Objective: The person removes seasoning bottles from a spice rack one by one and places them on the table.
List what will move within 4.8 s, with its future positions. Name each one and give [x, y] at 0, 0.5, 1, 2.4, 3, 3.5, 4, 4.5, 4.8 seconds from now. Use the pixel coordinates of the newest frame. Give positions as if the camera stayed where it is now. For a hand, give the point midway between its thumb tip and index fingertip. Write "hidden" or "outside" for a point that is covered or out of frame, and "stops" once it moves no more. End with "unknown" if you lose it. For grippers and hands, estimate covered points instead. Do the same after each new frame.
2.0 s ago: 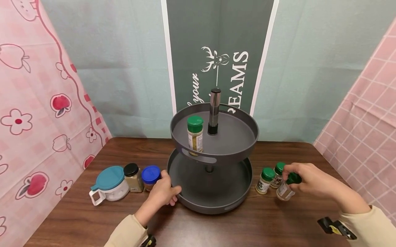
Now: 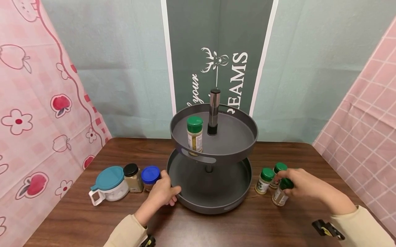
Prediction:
right hand: [285, 190] [287, 189] [283, 176] [268, 147] [252, 139] [238, 135] [223, 131] [197, 130] [190, 133]

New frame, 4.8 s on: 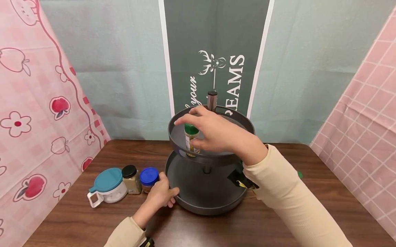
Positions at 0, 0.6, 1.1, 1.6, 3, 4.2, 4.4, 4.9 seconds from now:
green-capped spice bottle with yellowish seasoning: [192, 138] [191, 139] [192, 140] [200, 135] [235, 127] [278, 135] [282, 138] [291, 147]
right hand: [187, 134] [191, 137] [192, 137] [201, 130] [239, 120] [283, 130] [287, 133] [297, 140]

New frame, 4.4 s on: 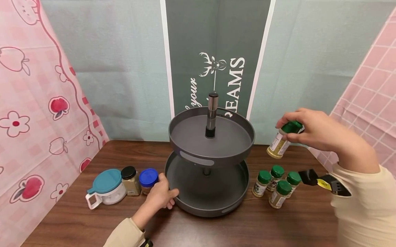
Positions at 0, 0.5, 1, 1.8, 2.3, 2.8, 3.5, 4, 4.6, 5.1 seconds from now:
green-capped spice bottle with yellowish seasoning: [283, 140] [291, 149] [298, 156] [311, 163] [316, 168] [316, 175] [305, 184] stops
right hand: [288, 134] [297, 142] [307, 152] [320, 158] [324, 163] [323, 172] [313, 181] [310, 182] stops

